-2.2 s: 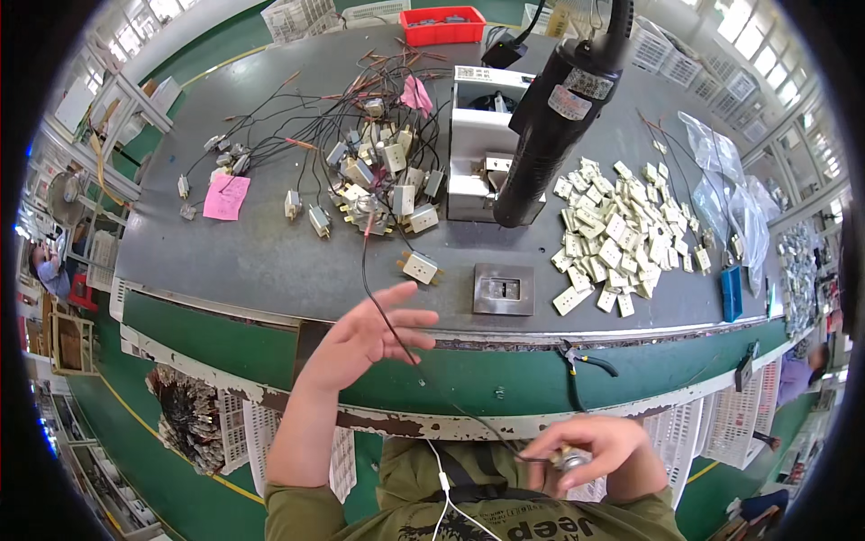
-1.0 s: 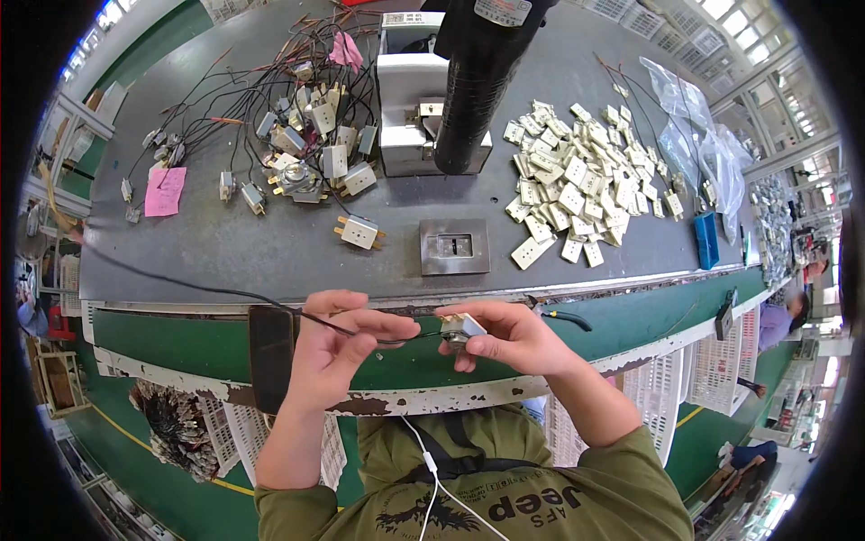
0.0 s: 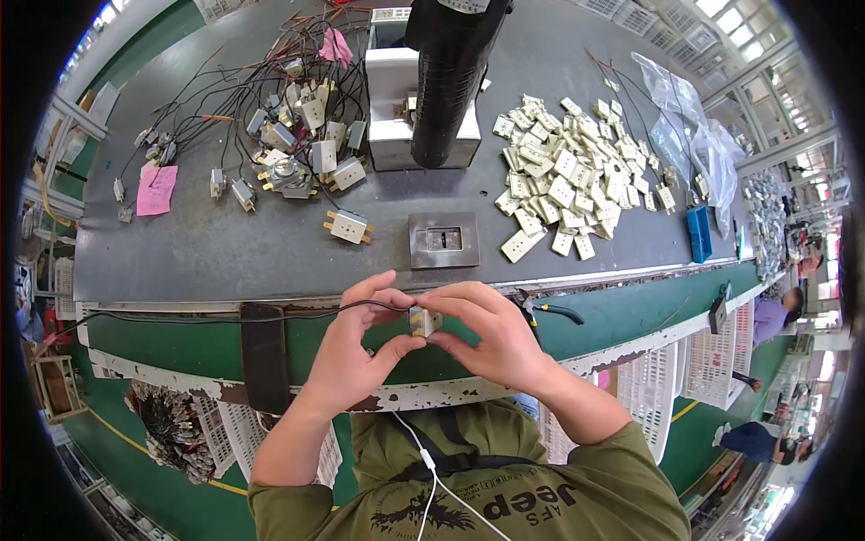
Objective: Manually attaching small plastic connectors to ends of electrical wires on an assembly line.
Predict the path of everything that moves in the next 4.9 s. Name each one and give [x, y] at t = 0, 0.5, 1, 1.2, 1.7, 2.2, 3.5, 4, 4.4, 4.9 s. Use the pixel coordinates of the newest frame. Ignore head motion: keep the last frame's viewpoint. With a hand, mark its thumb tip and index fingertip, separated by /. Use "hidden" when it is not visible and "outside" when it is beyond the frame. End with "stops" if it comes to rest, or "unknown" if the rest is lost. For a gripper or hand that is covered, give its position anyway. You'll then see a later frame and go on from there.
metal thermostat with black wire: [422, 322] [417, 326] [364, 314] [243, 319] [242, 437] hidden hidden hidden hidden hidden
metal thermostat with black wire: [243, 193] [243, 193] [243, 193] [243, 193] [243, 193] [243, 193] [495, 385] [486, 278] [469, 306] [454, 301]
cream plastic cover: hidden [426, 326] [495, 267] hidden hidden hidden hidden hidden hidden hidden
left hand: [414, 344]/[392, 280] [417, 346]/[400, 287] [365, 333]/[309, 253] [231, 329]/[170, 283] [230, 444]/[234, 436] [150, 386]/[150, 380] [251, 254]/[258, 253] [173, 294]/[184, 260] [271, 296]/[314, 282] [270, 300]/[290, 268]
right hand: [438, 339]/[429, 302] [436, 341]/[425, 309] [491, 296]/[499, 256] [579, 190]/[613, 148] [574, 231]/[586, 194] [553, 255]/[560, 218] [481, 401]/[445, 361] [476, 299]/[465, 276] [458, 312]/[447, 279] [450, 320]/[444, 276]

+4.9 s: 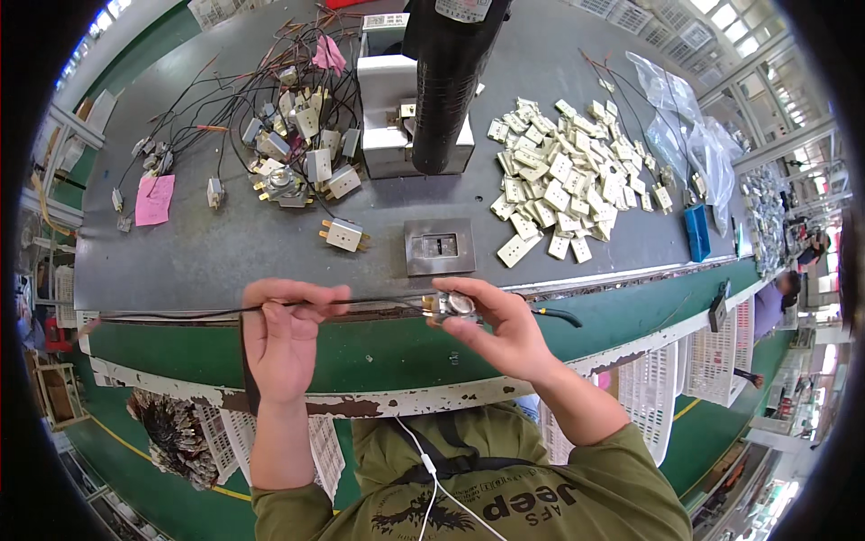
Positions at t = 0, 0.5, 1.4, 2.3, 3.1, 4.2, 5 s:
metal thermostat with black wire: [451, 306] [439, 323] [454, 325] [407, 326] [402, 333] [252, 430] hidden
left hand: [267, 310]/[286, 278] [314, 317]/[323, 272] [249, 293]/[232, 256] [399, 346]/[394, 295] [396, 352]/[388, 313] [238, 439]/[245, 430] [248, 154]/[239, 142]
right hand: [447, 326]/[440, 282] [451, 320]/[423, 300] [463, 306]/[430, 307] [420, 349]/[407, 310] [429, 353]/[418, 310] [581, 235]/[592, 199] [484, 300]/[475, 271]

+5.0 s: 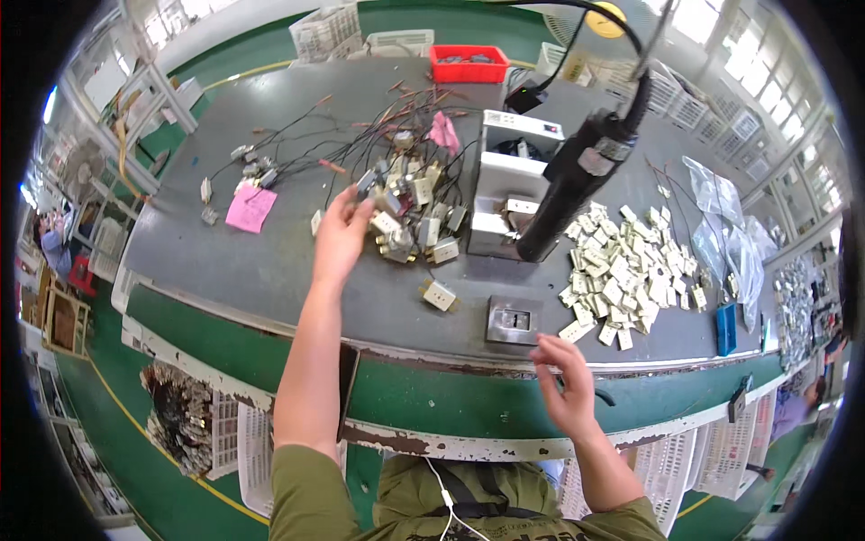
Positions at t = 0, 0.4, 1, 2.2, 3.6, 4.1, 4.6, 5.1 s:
metal thermostat with black wire: [365, 183] [422, 368] [523, 418] [503, 378] [478, 380] [326, 344] [257, 454] hidden
left hand: [366, 200]/[354, 186] [356, 362]/[385, 321] [357, 311]/[363, 309] [456, 372]/[455, 341] [471, 395]/[475, 361] [319, 350]/[300, 316] [247, 450]/[251, 449] [223, 341]/[209, 327]
right hand: [543, 367]/[543, 342] [464, 424]/[470, 355] [507, 426]/[499, 402] [498, 399]/[497, 359] [488, 398]/[490, 365] [639, 286]/[661, 256] [614, 326]/[631, 293] [589, 350]/[604, 316]

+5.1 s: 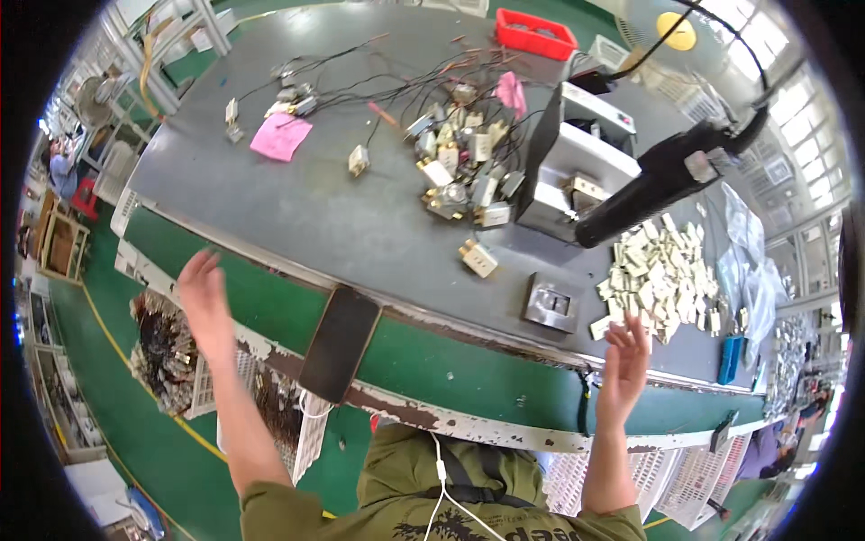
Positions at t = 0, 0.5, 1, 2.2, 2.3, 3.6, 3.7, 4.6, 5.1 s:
metal thermostat with black wire: [478, 258] [482, 288] [520, 379] [604, 377] [602, 373] [525, 363] [524, 361] [518, 358] [309, 292]
metal thermostat with black wire: [447, 199] [447, 199] [441, 235] [395, 225] stops
left hand: [217, 282]/[203, 265] [478, 313]/[481, 264] [447, 265]/[449, 212] [416, 322]/[406, 277] [405, 310]/[395, 272] [498, 380]/[502, 324] [495, 380]/[502, 322] [495, 375]/[504, 341] [285, 306]/[261, 273]
right hand: [610, 348]/[632, 317] [534, 367]/[538, 331] [501, 381]/[500, 357] [560, 392]/[561, 363] [558, 388]/[558, 359] [525, 371]/[513, 327] [522, 376]/[517, 331] [511, 380]/[524, 345] [676, 296]/[703, 276]

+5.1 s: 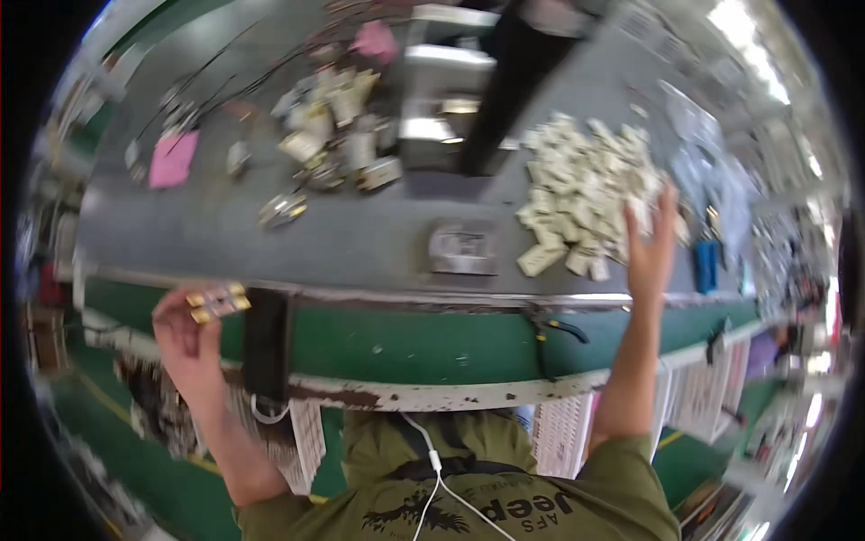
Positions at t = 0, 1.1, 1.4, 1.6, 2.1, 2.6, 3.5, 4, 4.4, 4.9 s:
metal thermostat with black wire: [283, 210] [283, 210] [322, 279] [402, 343] [442, 438] [504, 330] [424, 315] [427, 318] [279, 295] [217, 413]
cream plastic cover: hidden hidden hidden hidden hidden hidden [432, 317] [434, 319] [636, 211] hidden
left hand: [204, 321]/[177, 297] [244, 240]/[227, 215] [336, 285]/[317, 256] [412, 370]/[397, 328] [368, 423]/[388, 364] [213, 243]/[209, 224] [416, 337]/[410, 269] [423, 335]/[415, 305] [272, 310]/[251, 282] [202, 422]/[210, 413]
right hand: [632, 211]/[661, 184] [534, 280]/[541, 242] [478, 327]/[465, 300] [419, 358]/[399, 308] [434, 455]/[397, 421] [490, 341]/[484, 283] [438, 340]/[428, 300] [439, 339]/[436, 302] [620, 206]/[638, 182] [599, 247]/[621, 212]

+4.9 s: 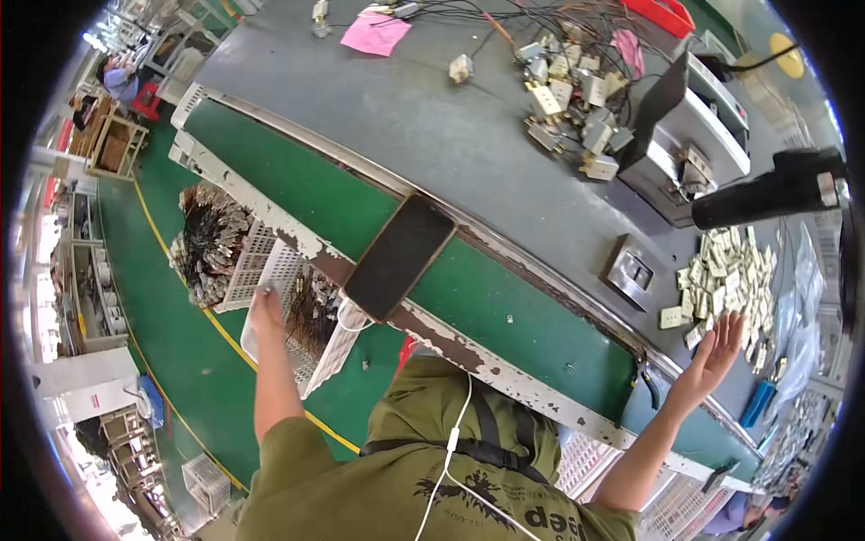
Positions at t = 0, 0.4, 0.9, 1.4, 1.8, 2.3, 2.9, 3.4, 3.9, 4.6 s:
metal thermostat with black wire: hidden hidden [572, 143] [601, 315] [623, 373] [635, 343] [584, 323] [586, 303] [591, 317] [596, 313]
left hand: [245, 288]/[256, 284] [245, 264]/[242, 265] [581, 163]/[581, 125] [604, 334]/[615, 290] [557, 167]/[567, 138] [545, 218]/[556, 212] [556, 340]/[589, 279] [565, 317]/[590, 271] [570, 326]/[589, 292] [570, 316]/[599, 279]
right hand: [713, 333]/[740, 315] [701, 338]/[722, 313] [639, 340]/[625, 352] [606, 317]/[618, 268] [584, 369]/[591, 325] [602, 356]/[632, 310] [578, 347]/[597, 308] [586, 333]/[606, 294] [597, 336]/[616, 305] [598, 343]/[615, 307]

